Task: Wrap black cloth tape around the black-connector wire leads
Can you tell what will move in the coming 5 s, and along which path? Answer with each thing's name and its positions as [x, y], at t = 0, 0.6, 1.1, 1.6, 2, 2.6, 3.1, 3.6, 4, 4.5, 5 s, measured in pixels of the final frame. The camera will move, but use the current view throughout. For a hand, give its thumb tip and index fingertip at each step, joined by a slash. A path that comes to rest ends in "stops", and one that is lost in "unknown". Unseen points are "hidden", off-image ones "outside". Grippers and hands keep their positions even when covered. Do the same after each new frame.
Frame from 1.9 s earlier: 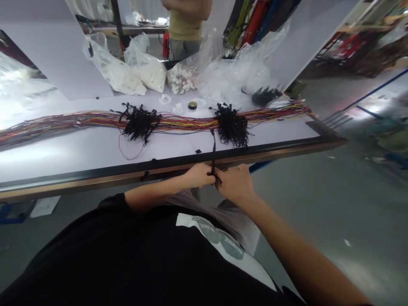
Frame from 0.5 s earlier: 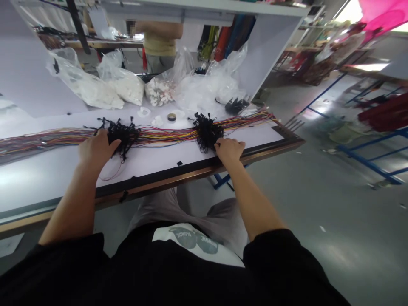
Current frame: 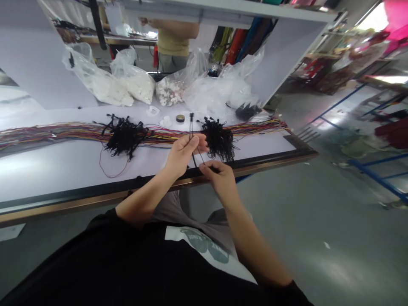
black cloth tape roll: [215, 170] [217, 180] [217, 189] [227, 190] [222, 188] [222, 174] [226, 203] [216, 170] [207, 207] [215, 175] [209, 177]
black-connector wire lead: [193, 144] [208, 167] [206, 179] [216, 179] [215, 179] [213, 182] [221, 188] [220, 183] [221, 187] stops
left hand: [201, 135]/[204, 138] [207, 167]/[209, 170] [208, 180]/[209, 184] [211, 178]/[211, 171] [211, 180]/[214, 180] [219, 185]/[214, 172] [217, 194]/[216, 191] [217, 183]/[211, 170] [212, 238]/[217, 197] [210, 187]/[210, 192] [217, 181]/[213, 181]
right hand: [201, 164]/[201, 170] [218, 184]/[220, 165] [209, 193]/[209, 177] [225, 186]/[218, 187] [217, 181]/[211, 183] [221, 184]/[214, 175] [226, 183]/[228, 192] [220, 182]/[218, 185] [221, 180]/[222, 186] [214, 184]/[216, 189] [220, 181]/[221, 187]

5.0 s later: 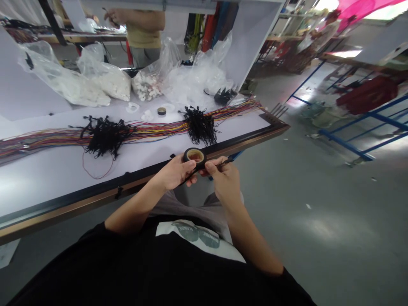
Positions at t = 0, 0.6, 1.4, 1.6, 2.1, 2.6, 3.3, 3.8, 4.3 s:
black cloth tape roll: [194, 159] [195, 169] [189, 161] [193, 181] [202, 153] [200, 185] [190, 159] [200, 164] [193, 158]
black-connector wire lead: [205, 167] [208, 169] [213, 168] [215, 169] [218, 168] [223, 168] [222, 170] [226, 169] [228, 172]
left hand: [199, 160]/[199, 162] [203, 176]/[197, 170] [200, 162]/[191, 154] [204, 202]/[197, 169] [202, 167]/[199, 161] [199, 205]/[201, 174] [205, 164]/[196, 166] [200, 169]/[193, 168] [196, 153]/[194, 161]

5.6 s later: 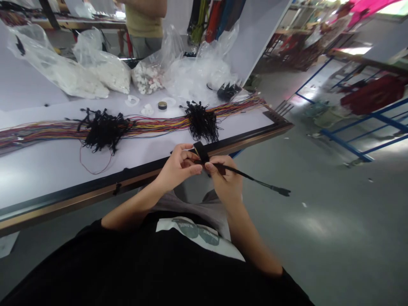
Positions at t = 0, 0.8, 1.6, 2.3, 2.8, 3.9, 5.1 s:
black cloth tape roll: [201, 154] [205, 184] [206, 171] [203, 169] [215, 169] [225, 142] [189, 173]
black-connector wire lead: [239, 173] [237, 166] [219, 147] [190, 157] [200, 175] [117, 136] [126, 136]
left hand: [202, 165]/[197, 153] [204, 172]/[199, 169] [194, 162]/[195, 164] [194, 179]/[194, 182] [197, 197]/[194, 200] [123, 139]/[116, 151] [192, 142]/[191, 142]
right hand: [206, 163]/[206, 167] [206, 163]/[212, 170] [199, 169]/[196, 164] [200, 177]/[191, 169] [212, 177]/[205, 174] [219, 139]/[220, 142] [187, 174]/[188, 177]

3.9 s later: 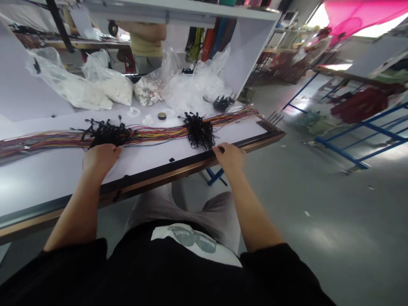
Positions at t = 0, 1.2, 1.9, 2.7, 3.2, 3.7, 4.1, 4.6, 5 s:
black cloth tape roll: [221, 150] [187, 180] [203, 174] [207, 178] [206, 177] [206, 175] [207, 177] [200, 167] [188, 175]
black-connector wire lead: [118, 144] [127, 145] stops
black-connector wire lead: hidden [187, 160] [192, 166] [196, 169] [197, 168] [198, 170] [199, 170] [196, 176] [200, 176]
left hand: [124, 147]/[116, 158] [188, 150]/[188, 150] [190, 166]/[192, 167] [195, 173]/[195, 176] [193, 171]/[201, 169] [195, 174]/[195, 170] [198, 174]/[196, 171] [201, 176]/[194, 170] [195, 174]/[191, 175]
right hand: [215, 147]/[217, 150] [185, 181]/[186, 183] [204, 175]/[208, 154] [202, 174]/[198, 170] [202, 174]/[195, 175] [200, 172]/[195, 173] [198, 172]/[195, 176] [201, 176]/[194, 166] [203, 173]/[198, 172]

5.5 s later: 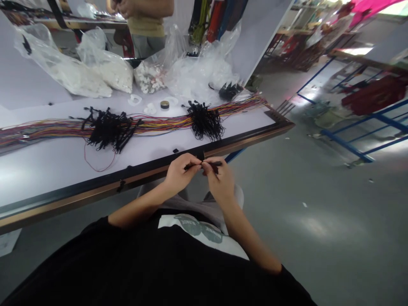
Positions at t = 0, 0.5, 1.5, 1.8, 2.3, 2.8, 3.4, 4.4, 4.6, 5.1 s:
black cloth tape roll: [200, 157] [193, 175] [196, 180] [202, 168] [193, 178] [199, 164] [193, 168] [193, 159] [193, 174] [202, 155]
black-connector wire lead: [202, 165] [207, 166] [210, 165] [209, 166] [200, 174] [210, 165] [218, 164] [220, 169] [224, 164] [225, 168]
left hand: [198, 166]/[198, 164] [203, 196]/[200, 168] [201, 198]/[202, 172] [201, 166]/[198, 170] [201, 157]/[204, 173] [197, 173]/[196, 161] [206, 182]/[197, 166] [202, 158]/[199, 164] [206, 193]/[201, 165] [199, 168]/[202, 167]
right hand: [204, 161]/[203, 163] [209, 159]/[208, 165] [209, 161]/[209, 166] [205, 164]/[205, 167] [199, 172]/[194, 177] [204, 162]/[204, 167] [214, 158]/[214, 164] [204, 164]/[205, 167] [209, 160]/[211, 165] [205, 164]/[205, 166]

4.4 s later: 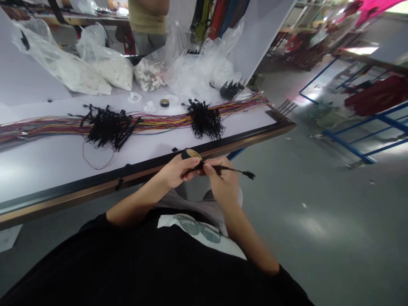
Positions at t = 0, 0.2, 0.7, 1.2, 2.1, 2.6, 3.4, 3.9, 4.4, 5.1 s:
black cloth tape roll: [192, 157] [192, 173] [202, 154] [190, 155] [199, 154] [192, 168] [200, 184] [198, 177] [200, 170] [199, 171]
black-connector wire lead: [219, 168] [223, 163] [224, 167] [226, 171] [233, 178] [237, 173] [224, 164] [211, 153] [201, 151] [194, 150]
left hand: [201, 156]/[198, 163] [204, 192]/[201, 164] [198, 166]/[202, 166] [200, 159]/[201, 160] [199, 159]/[192, 150] [201, 186]/[201, 165] [196, 172]/[201, 171] [193, 163]/[194, 165] [194, 164]/[194, 166] [189, 169]/[192, 167]
right hand: [204, 163]/[205, 166] [209, 159]/[211, 164] [205, 163]/[204, 165] [202, 164]/[203, 169] [208, 164]/[207, 171] [211, 164]/[211, 171] [202, 168]/[204, 168] [196, 170]/[193, 166] [197, 170]/[193, 163] [196, 170]/[192, 161]

